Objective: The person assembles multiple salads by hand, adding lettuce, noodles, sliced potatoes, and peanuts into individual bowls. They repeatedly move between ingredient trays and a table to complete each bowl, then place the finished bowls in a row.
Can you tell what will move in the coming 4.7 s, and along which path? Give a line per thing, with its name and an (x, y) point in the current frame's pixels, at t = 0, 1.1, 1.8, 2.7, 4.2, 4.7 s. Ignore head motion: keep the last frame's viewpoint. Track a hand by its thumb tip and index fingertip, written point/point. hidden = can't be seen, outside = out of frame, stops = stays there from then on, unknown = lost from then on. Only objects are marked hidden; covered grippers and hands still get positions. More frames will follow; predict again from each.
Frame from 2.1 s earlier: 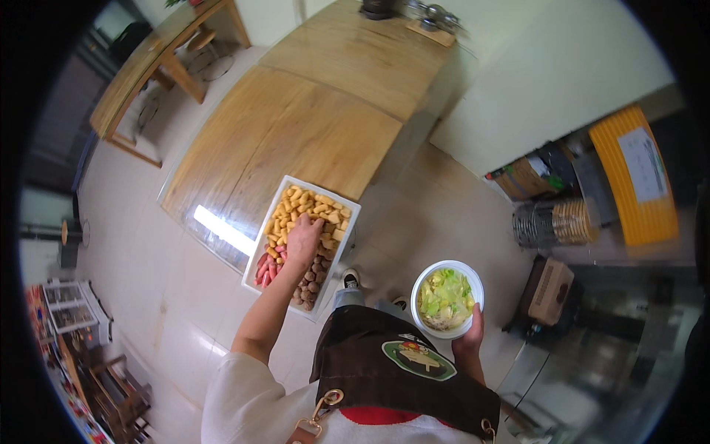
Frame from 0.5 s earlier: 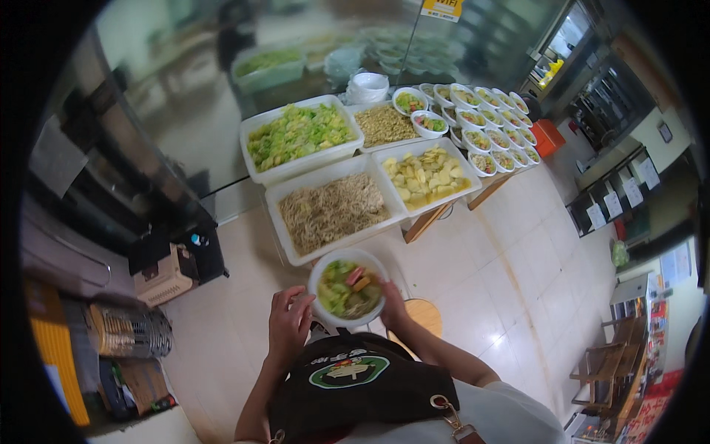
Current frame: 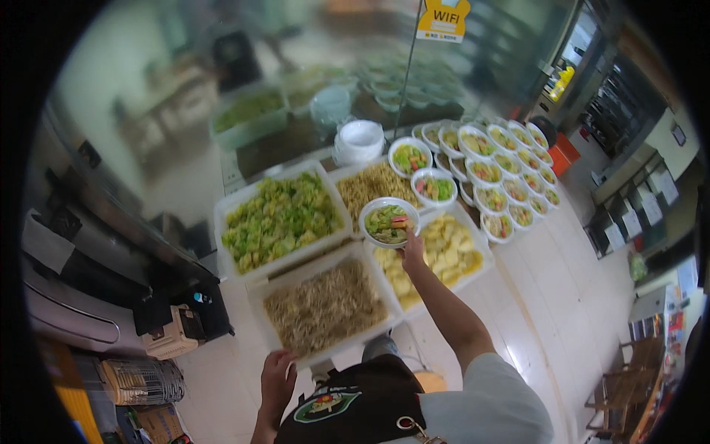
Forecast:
white plastic bowl: (389, 222) (372, 180) stops
white plastic bowl: hidden (365, 138) (362, 129) (429, 288) (468, 279) (457, 272)
handful of sausage and tofu pieces: (398, 225) (380, 180) stops
handful of potato slices: hidden hidden hidden (395, 259) (459, 279) (449, 271)
left hand: (292, 368)/(294, 359) (323, 378)/(320, 371) (316, 361)/(314, 358) (398, 265)/(402, 256) (399, 284)/(406, 271) (411, 259)/(409, 253)
right hand: (408, 228)/(404, 226) (357, 142)/(358, 140) (389, 128)/(384, 130) (450, 291)/(448, 287) (487, 292)/(489, 281) (477, 283)/(479, 272)

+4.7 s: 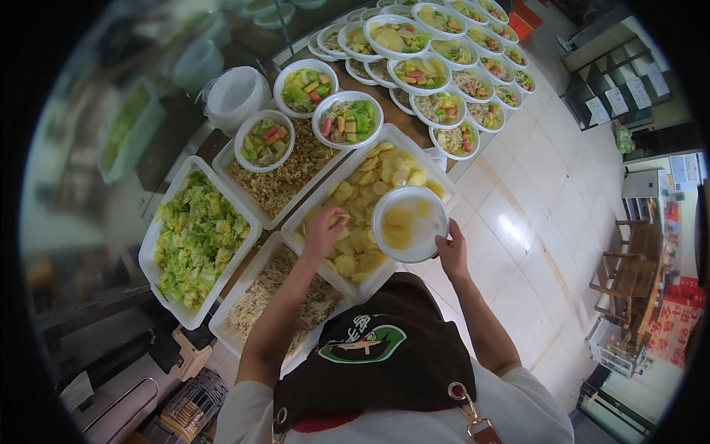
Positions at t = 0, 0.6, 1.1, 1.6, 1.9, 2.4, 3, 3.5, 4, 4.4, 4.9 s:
white plastic bowl: (409, 224) (422, 223) (388, 220) (358, 218) (344, 225) (297, 265) (288, 274) (308, 263) (305, 261) (290, 256) (274, 261)
handful of potato slices: (398, 226) (419, 219) (388, 215) (354, 217) (340, 224) (295, 263) (281, 275) (298, 264) (296, 263) (282, 258) hidden
handful of pale noodles: hidden hidden hidden (277, 280) (259, 298) (213, 342) (304, 268) (322, 261) (320, 258) (305, 252) hidden
handful of chopped lettuce: hidden hidden hidden hidden hidden hidden hidden hidden (218, 226) (193, 234) (279, 259)
left hand: (346, 224)/(343, 215) (353, 265)/(353, 254) (361, 224)/(360, 215) (290, 281)/(286, 274) (263, 300)/(260, 293) (209, 355)/(205, 344) (194, 257)/(189, 248) (213, 259)/(203, 249) (237, 233)/(222, 217) (199, 237)/(186, 223) (269, 263)/(257, 245)
right hand: (438, 236)/(439, 218) (450, 237)/(453, 220) (418, 231)/(421, 210) (391, 225)/(389, 203) (376, 230)/(372, 208) (326, 261)/(321, 237) (318, 270)/(313, 246) (338, 262)/(333, 240) (336, 259)/(331, 237) (321, 252)/(314, 231) (305, 257)/(295, 236)

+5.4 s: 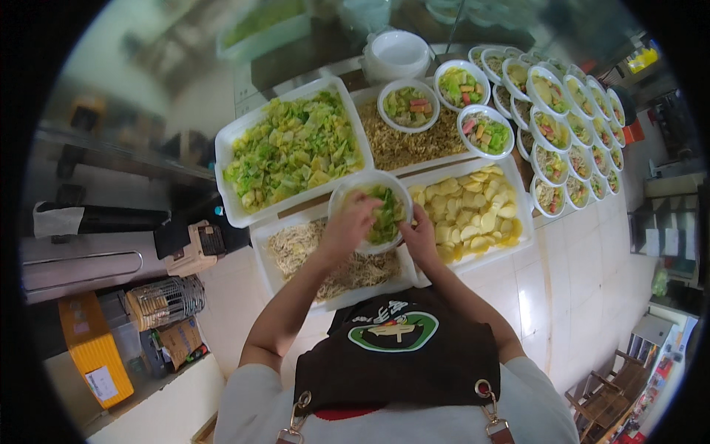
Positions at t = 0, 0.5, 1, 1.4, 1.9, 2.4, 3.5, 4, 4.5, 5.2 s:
white plastic bowl: (371, 212) (406, 222) (393, 220) (395, 221) (405, 219) (460, 221) (445, 202) (433, 191) (436, 190) (427, 201)
handful of chopped lettuce: (383, 215) (410, 223) (398, 221) (401, 223) (416, 221) (465, 224) (454, 207) (449, 201) (451, 200) (441, 207)
handful of pale noodles: hidden (323, 243) (300, 238) (305, 238) (398, 228) (447, 237) (438, 224) hidden hidden hidden
handful of bean sprouts: hidden hidden hidden hidden hidden (391, 152) (382, 134) (443, 186) (432, 176) (418, 189)
left hand: (371, 218)/(376, 206) (331, 252)/(334, 245) (308, 248)/(310, 237) (308, 246)/(309, 237) (389, 228)/(399, 218) (398, 164)/(390, 156) (386, 142)/(385, 130) (430, 185)/(436, 168) (437, 209)/(445, 201) (364, 141)/(360, 137)
right hand: (402, 222)/(403, 202) (432, 233)/(434, 219) (422, 231)/(422, 215) (424, 234)/(424, 216) (433, 233)/(437, 213) (481, 243)/(486, 227) (472, 225)/(477, 206) (458, 213)/(461, 195) (459, 214)/(464, 197) (454, 221)/(455, 205)

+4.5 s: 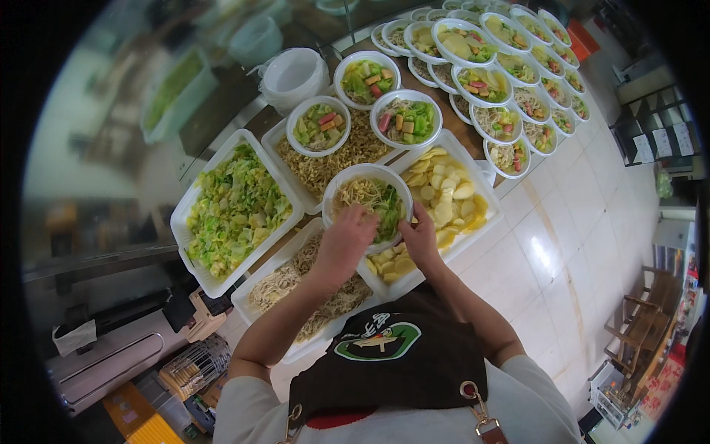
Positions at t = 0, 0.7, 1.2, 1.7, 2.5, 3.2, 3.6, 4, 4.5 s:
white plastic bowl: (367, 208) (361, 221) (351, 225) (272, 293) (277, 405) outside outside outside outside
handful of chopped lettuce: (387, 211) (378, 223) (371, 226) (283, 290) (278, 400) outside outside outside outside
handful of bean sprouts: (358, 195) (351, 212) (342, 217) (264, 282) (294, 414) outside outside outside outside
left hand: (368, 233)/(373, 221) (279, 189)/(274, 187) (231, 208)/(230, 197) (243, 321)/(240, 317) (278, 426)/(263, 424) outside outside outside outside
right hand: (400, 223)/(400, 203) (398, 231)/(395, 213) (390, 229)/(386, 211) (310, 277)/(298, 258) (285, 384)/(279, 380) outside outside outside outside

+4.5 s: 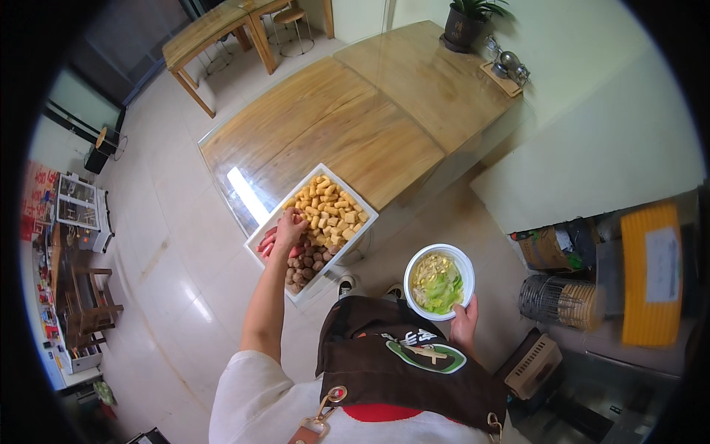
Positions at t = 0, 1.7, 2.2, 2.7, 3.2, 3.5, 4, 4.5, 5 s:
white plastic bowl: (439, 282) outside outside outside stops
handful of chopped lettuce: (442, 292) outside outside outside stops
handful of sausage and tofu pieces: (296, 219) outside outside outside stops
left hand: (304, 222)/(298, 214) outside outside outside outside outside outside outside outside
right hand: (456, 305)/(461, 290) outside outside outside outside outside outside outside outside

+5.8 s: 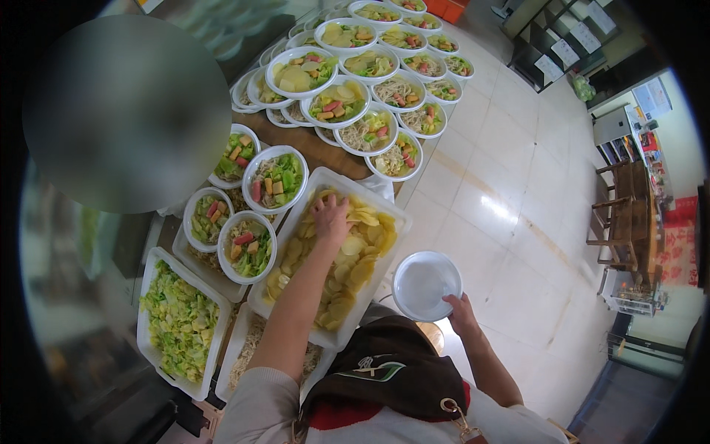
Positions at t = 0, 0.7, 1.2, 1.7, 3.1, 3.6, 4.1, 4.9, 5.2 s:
white plastic bowl: (427, 285) (393, 266) (337, 277) (377, 266) (325, 311) (295, 319) (240, 338) (294, 313) (291, 314)
handful of potato slices: (330, 204) (316, 242) (343, 268) (381, 258) (330, 302) (302, 308) (241, 325) (290, 306) (287, 309)
handful of chopped lettuce: hidden hidden hidden hidden (190, 319) (168, 320) (253, 324) (314, 312) (310, 314)
left hand: (350, 222)/(345, 199) (320, 244)/(312, 231) (331, 269)/(335, 250) (305, 270)/(305, 265) (203, 316)/(186, 310) (175, 320)/(169, 315) (253, 328)/(245, 313) (212, 254)/(200, 242) (215, 256)/(209, 252)
right hand: (445, 298)/(441, 289) (415, 272)/(416, 257) (369, 266)/(363, 257) (412, 261)/(404, 252) (358, 287)/(354, 277) (324, 295)/(320, 283) (266, 308)/(264, 296) (329, 290)/(322, 281) (324, 292)/(319, 282)

